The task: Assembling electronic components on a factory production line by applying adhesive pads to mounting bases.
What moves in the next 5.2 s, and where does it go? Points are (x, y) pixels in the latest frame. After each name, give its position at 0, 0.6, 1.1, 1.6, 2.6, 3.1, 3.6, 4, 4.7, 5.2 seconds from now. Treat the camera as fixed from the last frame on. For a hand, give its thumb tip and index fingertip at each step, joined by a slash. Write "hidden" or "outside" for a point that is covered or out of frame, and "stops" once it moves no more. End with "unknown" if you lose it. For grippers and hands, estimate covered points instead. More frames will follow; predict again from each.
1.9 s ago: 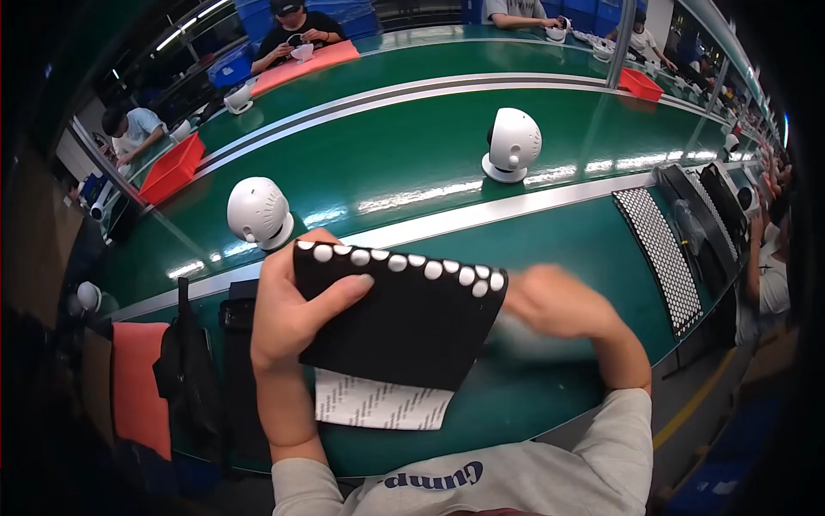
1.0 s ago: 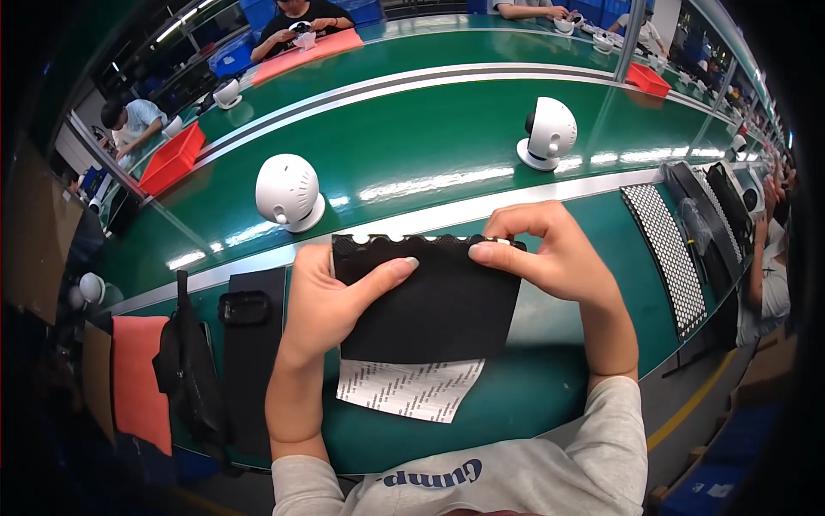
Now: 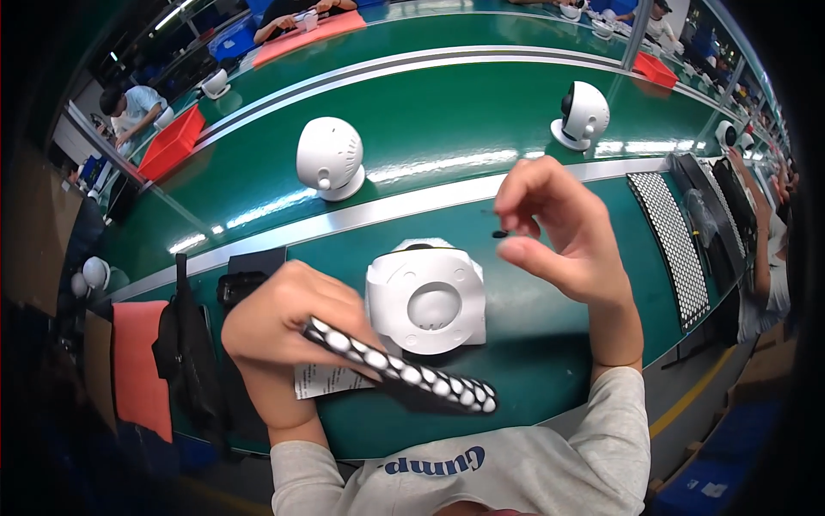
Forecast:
black adhesive pad sheet with white backing: (393, 372) (419, 419) (419, 412) (391, 414) (352, 368) (335, 367) (321, 364) (285, 311) (261, 320) (255, 320)
white dome camera with ring base: (427, 297) (369, 306) (365, 307) (336, 304) (320, 281) (308, 282) (296, 283) (282, 274) (259, 260) (259, 260)
small round black pad: (500, 235) (418, 283) (417, 286) (399, 277) (364, 260) stops
small round black pad: (491, 213) (364, 259) (353, 265) hidden hidden (342, 269) (331, 268) hidden hidden hidden
left hand: (362, 372)/(368, 356) (393, 411)/(405, 407) (382, 408)/(419, 401) (371, 404)/(382, 400) (326, 379)/(347, 373) (314, 372)/(324, 370) (300, 370)/(312, 363) (294, 292)/(299, 272) (279, 298)/(279, 283) (274, 301)/(270, 283)
right hand: (497, 254)/(500, 214) (391, 292)/(378, 254) (382, 297)/(365, 265) (352, 285)/(340, 261) (360, 288)/(330, 256) (355, 268)/(351, 259) (346, 277)/(341, 263) (339, 232)/(332, 223) (284, 279)/(274, 268) (275, 280)/(272, 271)

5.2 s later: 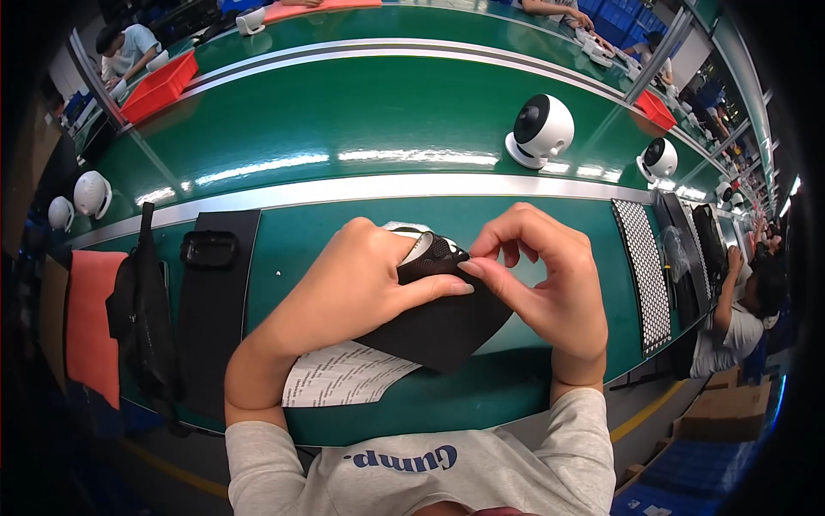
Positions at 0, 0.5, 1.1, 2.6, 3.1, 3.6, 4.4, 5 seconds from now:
black adhesive pad sheet with white backing: (419, 322) (412, 324) (362, 305) (219, 255) (210, 249) (155, 250) (192, 235) (195, 233)
small round black pad: hidden hidden hidden (348, 331) (340, 330) (325, 324) (313, 313) (293, 306)
small round black pad: hidden hidden hidden (362, 301) (356, 307) (344, 299) (331, 298) (352, 316)
left hand: (457, 295)/(436, 271) (449, 289)/(424, 270) (386, 280)/(380, 260) (208, 184)/(215, 170) (206, 180)/(211, 165) (156, 220)/(163, 172) (186, 166)/(197, 156) (183, 172)/(188, 165)
right hand: (477, 268)/(491, 255) (462, 270)/(474, 258) (394, 258)/(411, 247) (373, 338)/(367, 298) (362, 333)/(355, 298) (344, 324)/(344, 292) (328, 322)/(335, 291) (367, 315)/(367, 312)

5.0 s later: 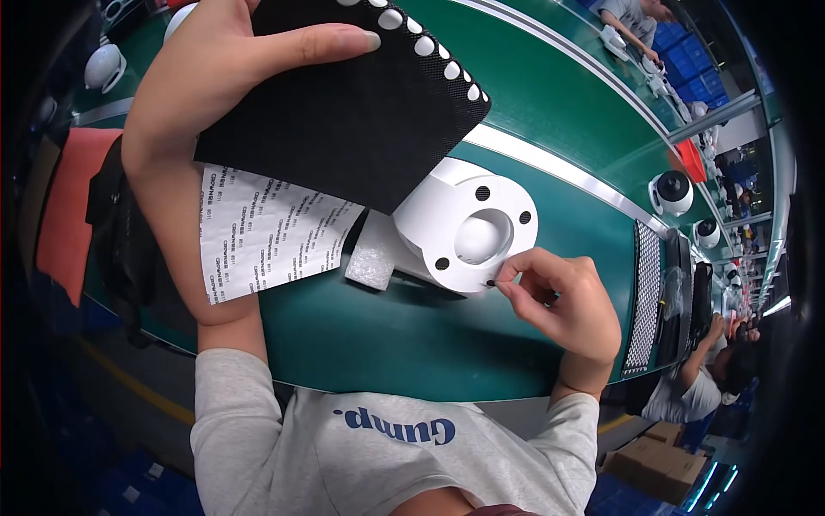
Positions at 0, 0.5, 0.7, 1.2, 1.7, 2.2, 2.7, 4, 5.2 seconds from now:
black adhesive pad sheet with white backing: (333, 142) (332, 136) (332, 129) (324, 125) (332, 122) (343, 143) (338, 146) (415, 212) (389, 231)
white dome camera with ring base: (467, 226) (467, 226) (467, 226) (467, 226) (458, 210) (450, 213) (523, 184) (579, 108) (579, 108)
small round black pad: (482, 193) (482, 193) (482, 193) (482, 193) (482, 193) (450, 196) (560, 185) hidden hidden
small round black pad: (525, 217) (525, 217) (525, 217) (525, 217) (525, 217) (551, 215) (576, 213) hidden hidden
small round black pad: (442, 263) (442, 263) (442, 263) (442, 263) (442, 263) (427, 249) (514, 220) hidden hidden
small round black pad: (491, 283) (483, 280) (485, 280) (479, 282) (475, 265) (462, 263) (520, 246) hidden hidden
left hand: (346, 46)/(343, 38) (339, 41)/(339, 33) (345, 33)/(344, 25) (335, 31)/(337, 26) (345, 39)/(337, 31) (341, 90)/(342, 81) (315, 97)/(317, 88) (376, 202)/(372, 175) (397, 243)/(417, 218)
right hand: (510, 287)/(511, 284) (503, 285)/(505, 280) (503, 284)/(506, 281) (492, 288)/(504, 291) (482, 266)/(525, 268) (440, 232)/(470, 212) (549, 198)/(539, 200) (525, 137)/(531, 123) (461, 243)/(461, 167)

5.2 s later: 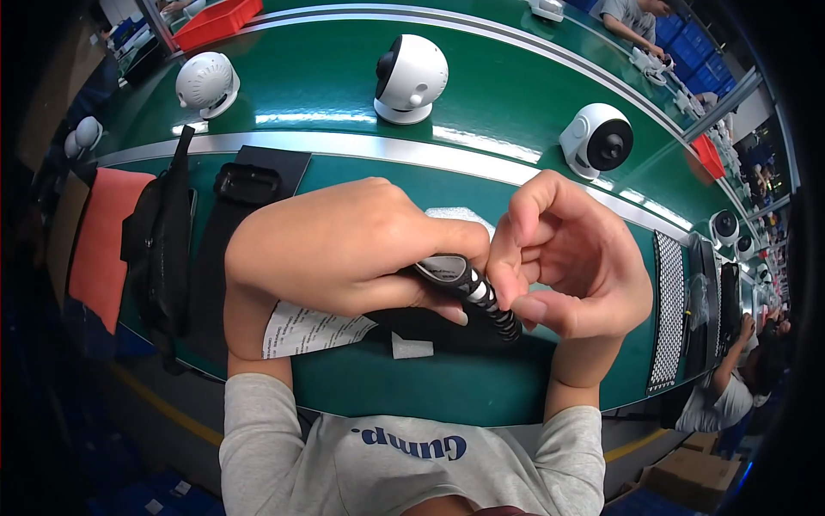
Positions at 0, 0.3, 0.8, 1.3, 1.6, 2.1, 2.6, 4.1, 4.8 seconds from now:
black adhesive pad sheet with white backing: (438, 307) (414, 308) (361, 309) (276, 317) (251, 328) (216, 332) (173, 327) (114, 333) (78, 324)
white dome camera with ring base: (410, 77) (410, 77) (410, 77) (410, 77) (410, 77) (410, 77) (473, 60) (472, 32) (386, 13)
left hand: (446, 318)/(466, 287) (420, 320)/(442, 288) (365, 317)/(383, 279) (251, 313)/(274, 284) (214, 311)/(228, 283) (160, 324)/(170, 264) (123, 319)/(135, 253) (78, 324)/(79, 266) (49, 310)/(50, 265)
right hand: (526, 317)/(521, 227) (502, 317)/(490, 220) (448, 320)/(438, 203) (448, 157)/(452, 136) (408, 143)/(420, 118) (414, 126)/(434, 104) (430, 119)/(449, 110) (445, 87)/(463, 76) outside

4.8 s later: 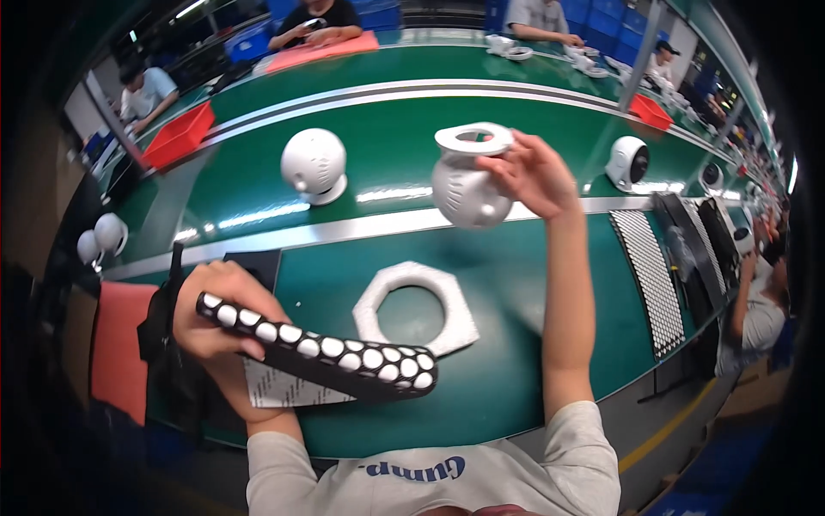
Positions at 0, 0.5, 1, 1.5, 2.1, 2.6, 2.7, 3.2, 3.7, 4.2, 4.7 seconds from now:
black adhesive pad sheet with white backing: (316, 361) (230, 358) (239, 337) (284, 305) (295, 274) (235, 285) (230, 281) (195, 287) (162, 290) (144, 289) (131, 287)
white dome camera with ring base: (473, 178) (402, 316) (364, 315) (374, 296) stops
small round black pad: hidden hidden hidden hidden hidden hidden hidden (337, 238) (287, 255) (258, 257) (235, 261)
small round black pad: hidden hidden hidden hidden hidden hidden hidden (331, 191) (282, 221) (248, 231) (230, 232)
left hand: (261, 363)/(271, 324) (156, 338)/(171, 309) (174, 336)/(186, 298) (252, 283)/(242, 255) (275, 239)/(264, 207) (221, 231)/(210, 237) (220, 228)/(211, 233) (171, 270)/(173, 240) (136, 283)/(142, 245) (121, 280)/(126, 246) (107, 281)/(112, 247)
right hand: (516, 133)/(478, 143) (426, 292)/(405, 297) (414, 296)/(396, 304) (435, 235)/(441, 187) (368, 222)/(383, 228) (324, 240)/(314, 211) (317, 236)/(310, 212) (336, 241)/(331, 197) (286, 247)/(289, 220) (258, 250)/(254, 228) (234, 252)/(232, 229)

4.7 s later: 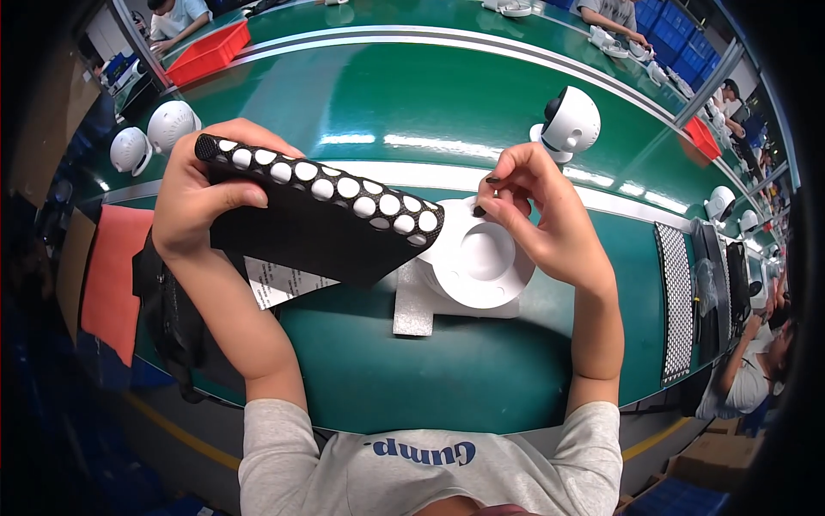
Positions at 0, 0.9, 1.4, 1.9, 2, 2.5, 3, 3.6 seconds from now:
black adhesive pad sheet with white backing: (322, 222) (278, 215) (262, 219) (249, 223) (242, 228) (238, 230) (248, 225) (250, 227)
white dome camera with ring base: (477, 254) (477, 254) (477, 254) (421, 232) (408, 232) (401, 245) stops
small round black pad: (478, 210) (444, 206) (430, 205) (413, 204) (409, 204) (393, 205) stops
small round black pad: (494, 179) (442, 180) (426, 189) (380, 186) (372, 186) (406, 199) (439, 213) (440, 221)
left hand: (268, 208)/(283, 156) (231, 204)/(245, 158) unknown
right hand: (491, 202)/(502, 178) (442, 199)/(451, 178) (435, 208)/(436, 183) (383, 261)/(399, 206) (368, 269)/(383, 199) (409, 211)/(420, 190) (450, 208)/(454, 206) (451, 218)/(459, 213)

